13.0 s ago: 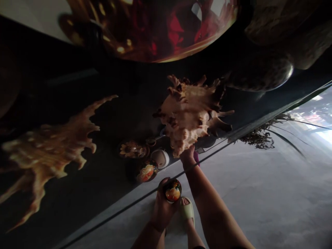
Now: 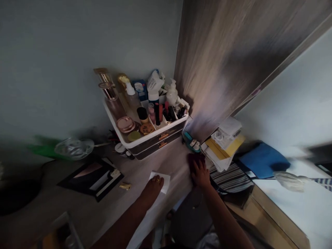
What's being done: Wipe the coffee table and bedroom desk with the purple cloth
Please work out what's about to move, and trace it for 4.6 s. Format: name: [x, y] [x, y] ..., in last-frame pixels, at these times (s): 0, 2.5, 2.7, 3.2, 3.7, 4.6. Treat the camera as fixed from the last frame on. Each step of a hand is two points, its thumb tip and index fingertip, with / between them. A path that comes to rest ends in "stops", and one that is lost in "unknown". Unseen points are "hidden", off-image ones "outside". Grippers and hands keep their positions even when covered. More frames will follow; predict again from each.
purple cloth: [196, 165] [201, 160] [196, 161] [195, 161] [187, 169] [192, 176]
white paper square: [160, 182] hidden hidden hidden hidden [189, 153]
left hand: [156, 185]/[162, 180] [194, 143]/[196, 137] [193, 144]/[195, 139] [196, 143]/[197, 140] [192, 148]/[195, 142] [188, 154]/[191, 148]
right hand: [195, 172]/[194, 160] [196, 154]/[195, 147] [196, 164]/[196, 154] [182, 145]/[182, 145] [167, 167]/[165, 158] [172, 175]/[172, 165]

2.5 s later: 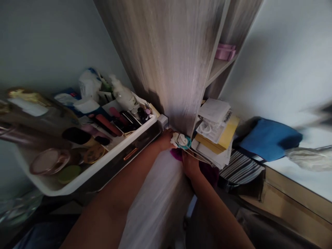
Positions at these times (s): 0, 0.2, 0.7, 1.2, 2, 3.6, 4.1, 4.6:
purple cloth: [195, 163] [189, 165] [188, 166] [180, 181] [188, 188] [176, 185] [165, 182] [151, 200]
white paper square: hidden hidden hidden hidden [177, 160] [198, 154] stops
left hand: [177, 147]/[178, 139] [177, 148]/[179, 140] [180, 146]/[180, 142] [178, 153]/[181, 144] [174, 162]/[177, 153] [190, 243]/[199, 227] unknown
right hand: [185, 159]/[182, 150] [188, 171]/[186, 159] [167, 154]/[167, 152] [150, 191]/[146, 179] [160, 199]/[157, 184] [165, 195]/[165, 190] [146, 178]/[150, 165] [128, 214]/[125, 193]

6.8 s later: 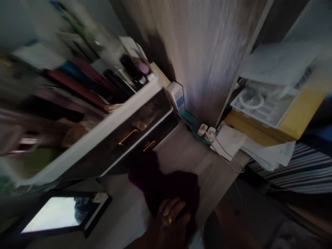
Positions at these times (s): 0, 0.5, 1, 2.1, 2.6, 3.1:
purple cloth: [166, 188] [149, 209] [175, 195] [113, 209] [100, 188] [74, 217]
glossy black tablet: [65, 213] [65, 213] hidden outside stops
left hand: [185, 222]/[190, 216] outside/[164, 246] unknown

